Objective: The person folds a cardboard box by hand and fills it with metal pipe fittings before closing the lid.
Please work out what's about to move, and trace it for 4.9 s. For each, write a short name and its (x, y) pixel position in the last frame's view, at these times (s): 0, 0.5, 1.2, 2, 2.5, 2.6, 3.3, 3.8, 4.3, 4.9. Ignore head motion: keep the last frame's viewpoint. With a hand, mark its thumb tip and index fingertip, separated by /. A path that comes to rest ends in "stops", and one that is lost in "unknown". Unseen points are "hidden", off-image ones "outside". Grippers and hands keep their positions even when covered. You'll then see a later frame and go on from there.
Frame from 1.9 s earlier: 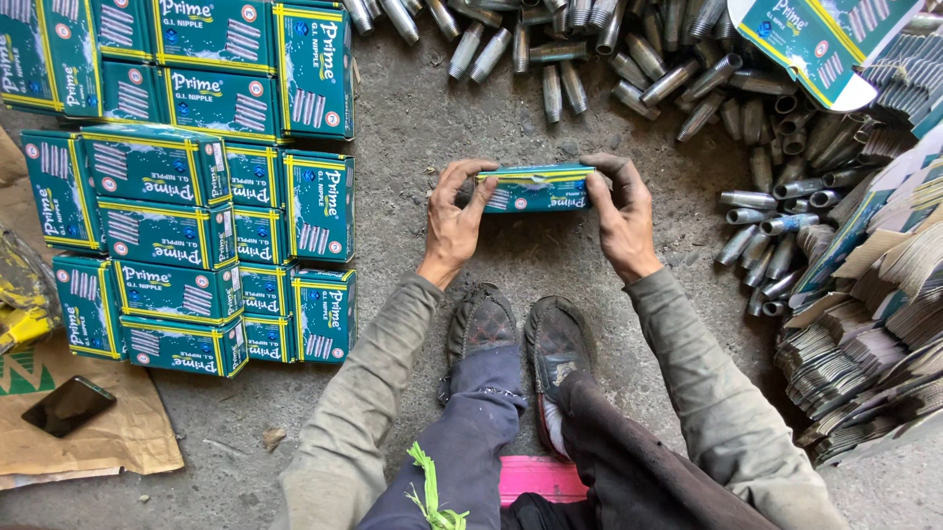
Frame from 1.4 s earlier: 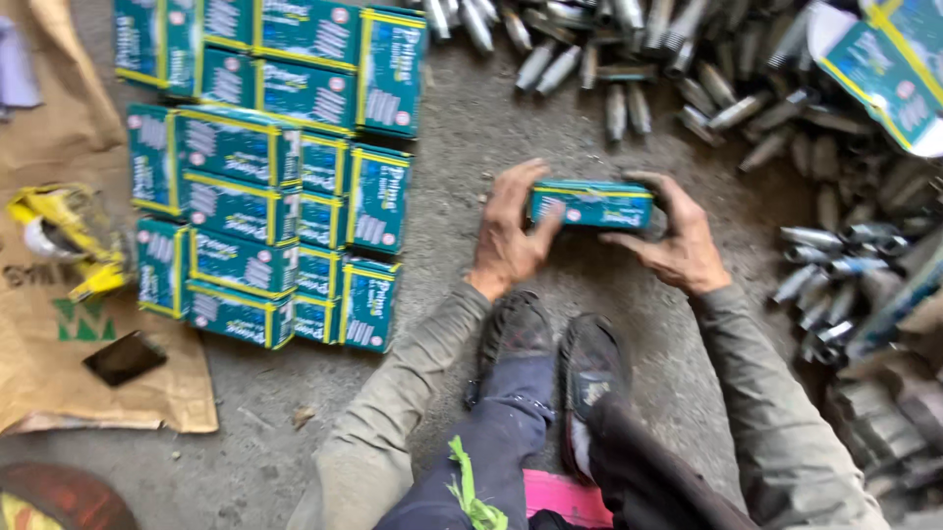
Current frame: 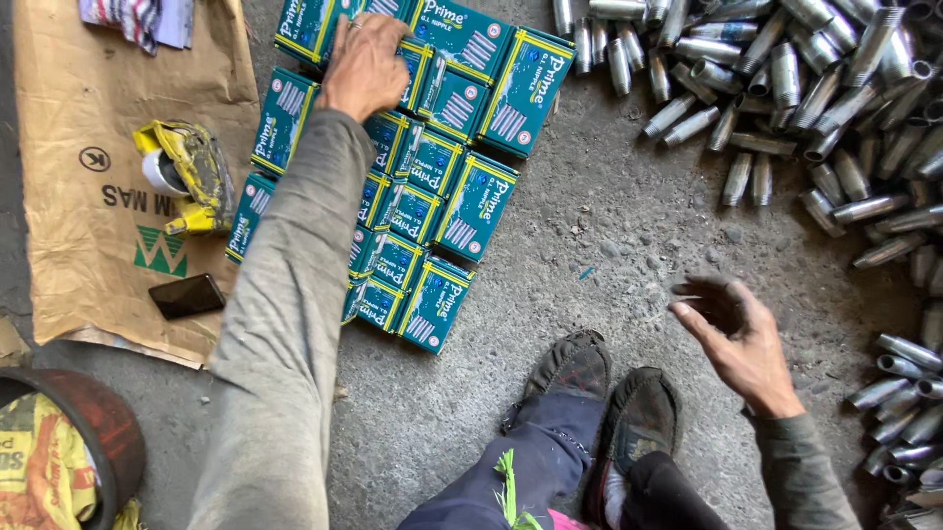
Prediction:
closed teal Prime box: (386, 62) (381, 62) (405, 63) stops
teal Prime folding cardboard box: outside outside outside outside outside outside outside outside (903, 207) (661, 167)
left hand: (401, 62)/(415, 35) (445, 66)/(417, 50) (534, 124)/(514, 75) (664, 257)/(656, 230) (664, 264)/(660, 244) (663, 262)/(656, 243) (685, 258)/(679, 240) (702, 192)/(708, 195) (740, 247)/(665, 186) (597, 142)/(582, 142)
right hand: (676, 313)/(682, 283) (659, 331)/(666, 305) (938, 341)/outside outside outside outside outside outside (800, 270)/(805, 230) (739, 242)/(836, 203)

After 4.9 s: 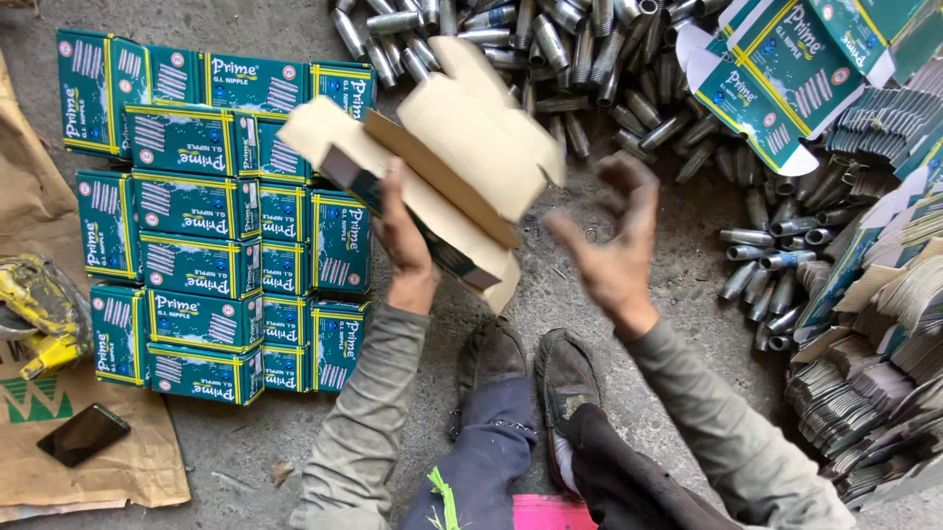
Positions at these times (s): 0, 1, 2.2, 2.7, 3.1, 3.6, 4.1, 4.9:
teal Prime folding cardboard box: (427, 174) (464, 165) (519, 279) (420, 224) (443, 240) (506, 265) (532, 271) (530, 273)
left hand: (390, 162)/(397, 160) (410, 203)/(415, 180) (495, 214)/(483, 215) (454, 219)/(439, 214) (388, 217)/(366, 200) (430, 246)/(461, 212) (473, 238)/(468, 207) (480, 253)/(469, 252)
right hand: (534, 211)/(599, 153) (517, 260)/(514, 271) (529, 213)/(521, 189) (490, 287)/(521, 237) (511, 272)/(528, 243) (514, 266)/(520, 257) (566, 252)/(585, 244) (537, 60)/(634, 28)

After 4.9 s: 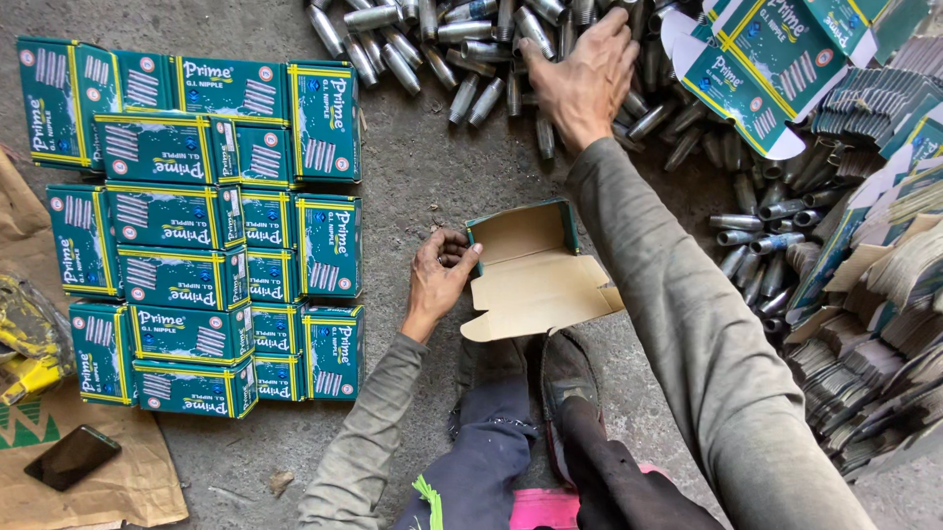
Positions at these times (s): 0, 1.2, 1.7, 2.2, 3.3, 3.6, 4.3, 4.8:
handful of metal pipe fittings: (586, 52) (517, 242) (510, 240) (505, 234) stops
handful of metal pipe fittings: hidden hidden hidden hidden hidden hidden (574, 86) (542, 100)
right hand: (528, 46)/(626, 10) (499, 259)/(512, 229) (530, 238)/(554, 213) (563, 206)/(576, 194) (571, 148)/(587, 149) (563, 121)/(565, 108) (582, 101)/(574, 70) (540, 117)/(550, 94)

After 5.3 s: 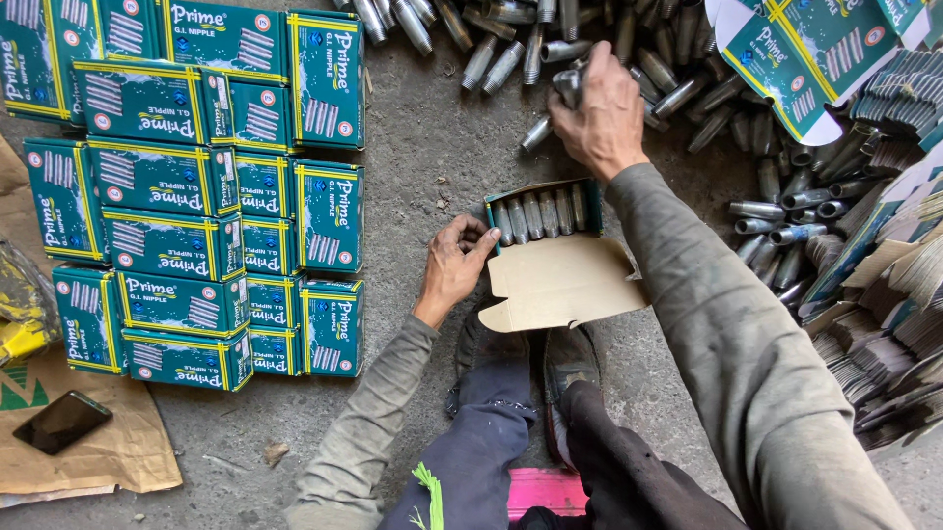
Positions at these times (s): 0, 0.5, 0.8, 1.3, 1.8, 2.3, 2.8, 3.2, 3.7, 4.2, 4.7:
teal Prime folding cardboard box: (554, 253) (554, 253) (547, 266) (544, 264) (545, 261) (550, 260) (559, 255) (554, 254) (548, 242) (553, 240) (554, 223)
handful of metal pipe fittings: (572, 85) (543, 121) (551, 217) (539, 217) (540, 216) (539, 215) (548, 210) (537, 215) stops
single metal pipe fitting: (536, 134) (536, 134) (536, 134) (536, 134) (536, 134) (536, 134) (573, 113) (583, 209) stops
left hand: (495, 232)/(485, 238) (494, 233)/(484, 240) (492, 223)/(484, 227) (498, 218)/(482, 216) (500, 216)/(480, 211) (547, 211)/(501, 188) (570, 210)/(535, 185) (520, 200)/(513, 184) (517, 260)/(502, 196) (508, 272)/(475, 224) (521, 247)/(513, 196)
right hand: (558, 93)/(591, 52) (537, 149)/(540, 106) (519, 236)/(548, 212) (537, 228)/(575, 197) (572, 214)/(589, 196) (582, 222)/(572, 206) (570, 124)/(576, 106) (613, 205)/(619, 187) (595, 208)/(576, 184) (603, 262)/(618, 219) (601, 236)/(603, 192)

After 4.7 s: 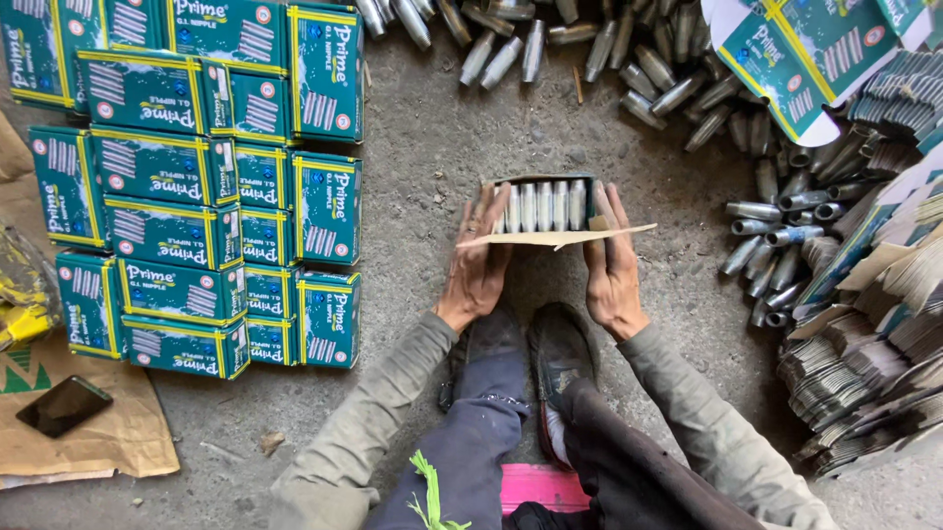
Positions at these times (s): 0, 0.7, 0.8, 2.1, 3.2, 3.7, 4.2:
teal Prime folding cardboard box: (545, 218) (539, 193) (539, 192) (542, 203) (538, 184) stops
left hand: (512, 240)/(506, 190) (499, 188)/(481, 183) (497, 191)/(481, 187) (493, 227)/(488, 197) (506, 187)/(468, 144) (511, 217)/(475, 149) (494, 220)/(482, 160)
right hand: (592, 232)/(595, 188) (582, 186)/(592, 187) (584, 190)/(594, 187) (580, 218)/(603, 172) (569, 184)/(610, 145) (577, 205)/(602, 147) (592, 205)/(597, 155)

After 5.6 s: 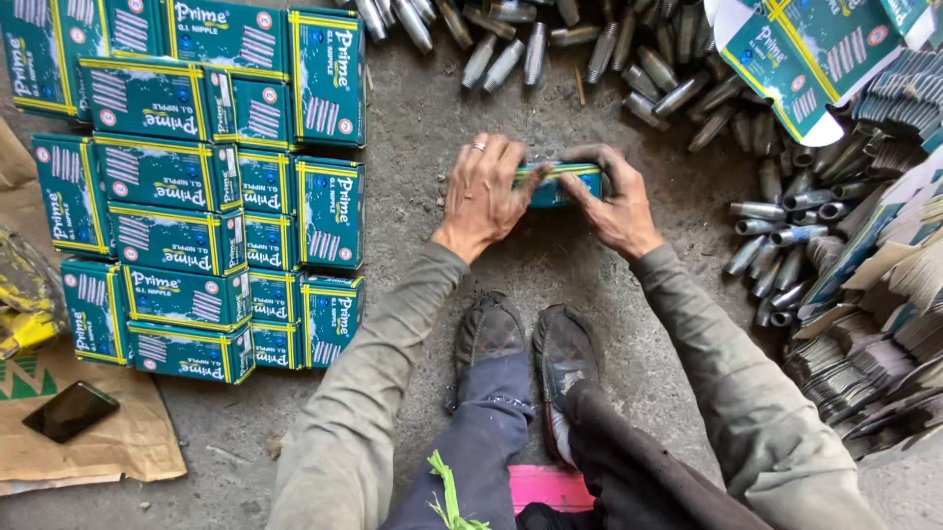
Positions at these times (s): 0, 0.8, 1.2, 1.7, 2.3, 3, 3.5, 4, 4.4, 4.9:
teal Prime folding cardboard box: (554, 184) (535, 190) (448, 170) outside (163, 19) (132, 24) (140, 29) (152, 14) stops
flat teal Prime box blank: (828, 37) (828, 37) (828, 37) (828, 37) (828, 37) (828, 37) (828, 37) (828, 37) (860, 3) outside
left hand: (550, 170)/(520, 166) (498, 171)/(480, 156) (474, 162)/(455, 152) (144, 13)/outside (153, 43)/outside outside (211, 1)/outside (293, 26)/outside (492, 160)/(466, 106) (478, 136)/(471, 113)
right hand: (562, 174)/(565, 155) (566, 220)/(576, 152) (481, 245)/(510, 189) (512, 268)/(522, 228) (498, 288)/(506, 241) (498, 293)/(506, 255) (539, 279)/(549, 248) (668, 185)/(715, 147) (772, 98)/(816, 35) outside

